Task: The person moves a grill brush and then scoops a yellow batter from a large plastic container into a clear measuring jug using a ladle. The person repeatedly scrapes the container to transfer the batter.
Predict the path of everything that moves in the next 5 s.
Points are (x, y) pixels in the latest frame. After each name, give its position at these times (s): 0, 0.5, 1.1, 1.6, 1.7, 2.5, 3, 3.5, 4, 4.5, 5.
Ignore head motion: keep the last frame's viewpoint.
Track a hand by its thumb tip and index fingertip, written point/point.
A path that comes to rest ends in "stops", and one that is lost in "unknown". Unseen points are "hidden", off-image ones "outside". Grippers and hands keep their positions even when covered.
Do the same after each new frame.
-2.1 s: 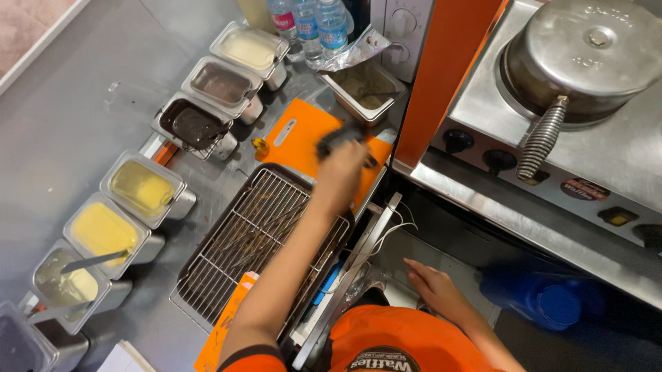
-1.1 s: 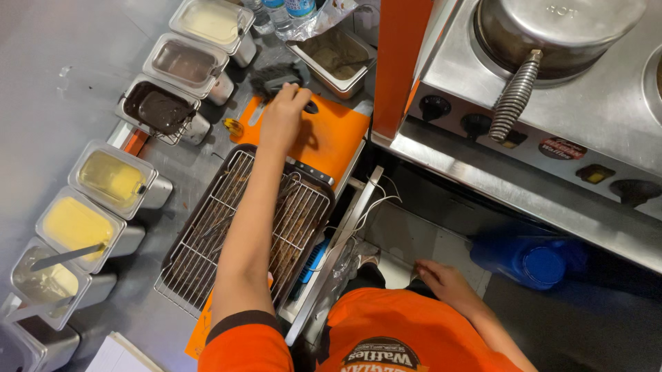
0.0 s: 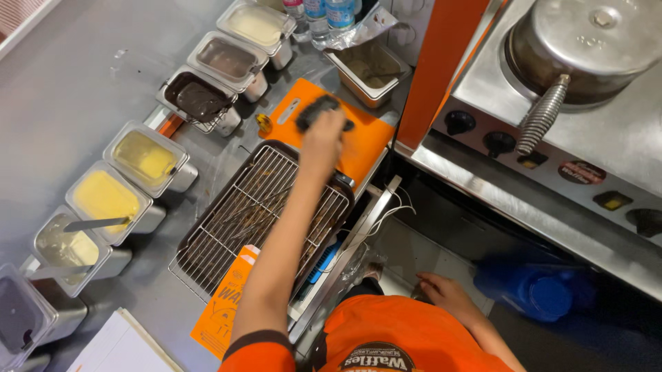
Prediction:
black grill brush: (322, 114) (414, 230) (426, 199) (485, 198) (550, 230) outside outside outside (632, 275) outside (537, 247)
left hand: (336, 131)/(343, 112) (424, 239)/(411, 228) (419, 217)/(424, 199) (491, 234)/(512, 228) (550, 278)/(577, 274) outside outside outside (653, 300)/(637, 295) outside (541, 258)/(529, 256)
right hand: (420, 282)/(417, 272) (442, 315)/(436, 304) (431, 278)/(426, 260) (477, 327)/(475, 314) (490, 337)/(487, 325) outside outside outside outside outside outside

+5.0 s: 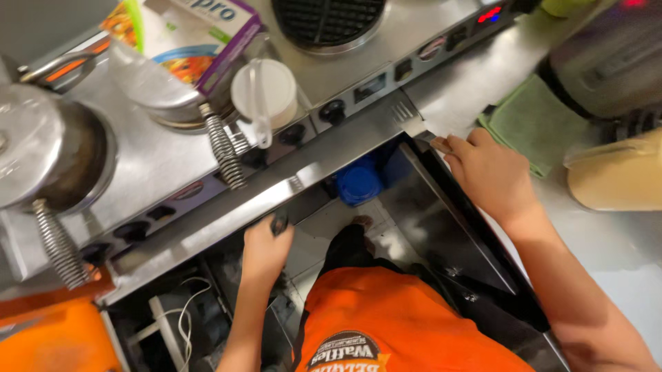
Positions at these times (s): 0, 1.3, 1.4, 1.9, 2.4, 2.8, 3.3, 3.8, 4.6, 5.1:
black grill brush: (278, 222) outside (47, 64) (172, 214) (240, 253) (481, 289) (498, 228) (649, 297) (443, 189) (497, 129)
slotted spatula with wooden handle: (427, 135) (357, 141) (357, 141) (362, 133) (351, 139) stops
left hand: (287, 226)/(282, 233) (93, 104)/(97, 117) (65, 17)/(66, 44) (169, 239)/(180, 241) (267, 261)/(244, 265) (441, 305)/(460, 282) (451, 270)/(458, 275) (455, 259)/(460, 266) (400, 248)/(406, 243) (328, 253)/(330, 249)
right hand: (449, 159)/(451, 145) (381, 160)/(382, 144) (378, 158)/(378, 145) (378, 145)/(383, 131) (343, 234)/(350, 197) (493, 302)/(500, 267) (475, 234)/(495, 219) (614, 293)/(611, 279) (432, 209)/(414, 186) (482, 156)/(467, 137)

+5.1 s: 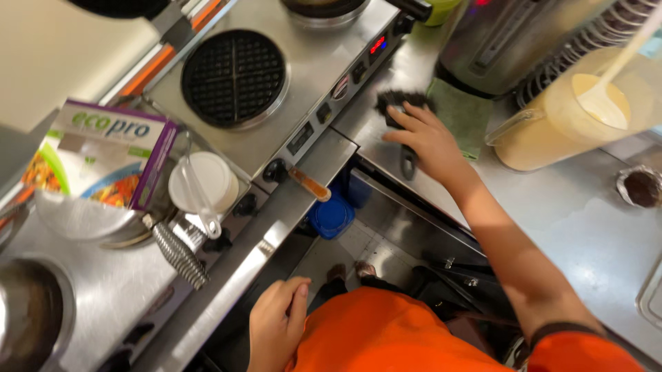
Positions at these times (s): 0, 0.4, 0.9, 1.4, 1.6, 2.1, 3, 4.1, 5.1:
black grill brush: (405, 120) (383, 106) (408, 95) (404, 71) (393, 80) (374, 82) stops
white plastic ladle: (612, 72) (612, 72) (612, 72) (612, 72) (612, 72) (612, 72) (612, 72) (657, 65) (545, 150)
left hand: (306, 286)/(307, 281) (302, 278)/(303, 276) (298, 286)/(298, 284) (311, 260)/(311, 258) (335, 236)/(333, 235) (371, 215)/(373, 213) (625, 68)/(591, 56) outside (497, 164)/(484, 163)
right hand: (407, 146)/(387, 135) (376, 132)/(372, 125) (413, 79)/(427, 67) (412, 54)/(418, 52) (401, 61)/(404, 68) (394, 139)/(391, 118) outside outside outside

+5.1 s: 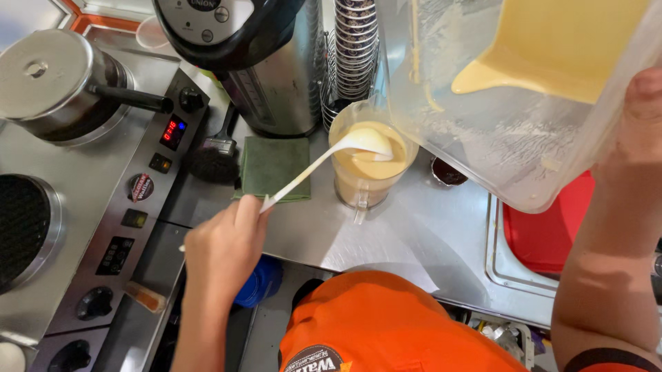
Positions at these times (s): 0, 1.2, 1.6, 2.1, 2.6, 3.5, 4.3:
white plastic ladle: (300, 178) (318, 162) (322, 155) (355, 109) (316, 125) (368, 96) (409, 134)
large clear plastic container: (522, 88) (425, 104) (427, 101) (394, 95) (380, 91) (397, 116) (388, 101)
left hand: (269, 207)/(252, 214) (281, 211)/(278, 202) (279, 206)/(276, 188) (316, 152)/(325, 127) (265, 181)/(272, 163) (325, 134)/(340, 101) (345, 174)/(369, 147)
right hand: (633, 48)/(625, 42) (516, 158)/(532, 135) (546, 152)/(552, 133) (491, 146)/(529, 130) (486, 147)/(526, 110) (522, 138)/(522, 114) (493, 139)/(518, 117)

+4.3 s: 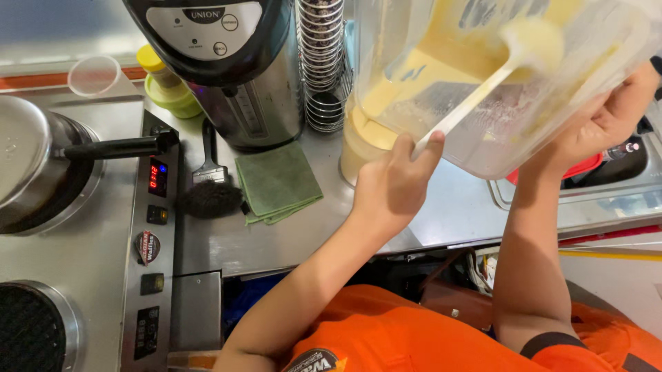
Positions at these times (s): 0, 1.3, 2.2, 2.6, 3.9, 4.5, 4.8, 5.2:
white plastic ladle: (474, 99) (422, 63) (422, 74) (425, 83) (423, 97) (434, 107) (458, 96) (409, 96)
large clear plastic container: (496, 67) (486, 55) (485, 65) (481, 58) (471, 65) (476, 60) (490, 57) (495, 59)
left hand: (419, 156)/(444, 122) (372, 113)/(401, 80) (372, 119)/(395, 83) (385, 147)/(402, 105) (389, 155)/(398, 131) (380, 162)/(399, 137) (406, 145)/(421, 122) (369, 154)/(377, 133)
right hand: (597, 78)/(602, 53) (601, 97)/(610, 71) (605, 87)/(614, 62) (601, 85)/(606, 60) (581, 88)/(593, 60) (585, 85)/(608, 50) (585, 71)/(618, 47) (603, 85)/(615, 50)

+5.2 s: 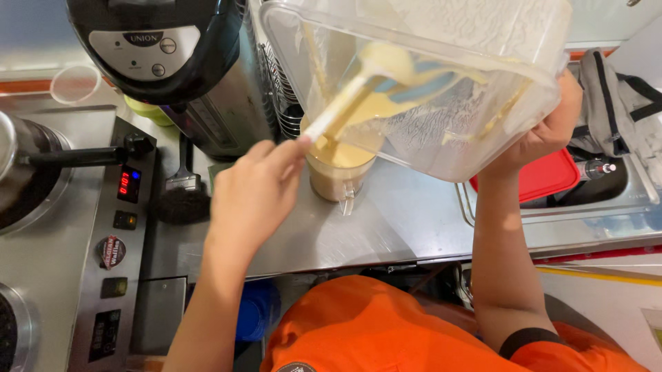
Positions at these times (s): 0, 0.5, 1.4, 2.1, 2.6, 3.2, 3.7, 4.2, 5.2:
white plastic ladle: (339, 105) (360, 85) (333, 129) (299, 137) (359, 96) (372, 101) (377, 113) (392, 123) (397, 110)
large clear plastic container: (419, 72) (434, 74) (430, 57) (427, 66) (424, 65) (412, 74) (418, 63) (419, 54) (413, 73)
left hand: (302, 160)/(311, 140) (332, 141)/(336, 119) (303, 211)/(303, 189) (250, 211)/(267, 182) (344, 143)/(345, 118) (352, 148)/(357, 126) (345, 167)/(353, 143) (344, 179)/(355, 157) (346, 158)/(359, 138)
right hand: (509, 98)/(528, 64) (537, 110)/(539, 69) (532, 116)/(551, 78) (525, 99)/(549, 64) (523, 114)/(548, 74) (529, 109)/(546, 63) (536, 113)/(544, 71) (531, 108)/(541, 62) (531, 88)/(537, 61)

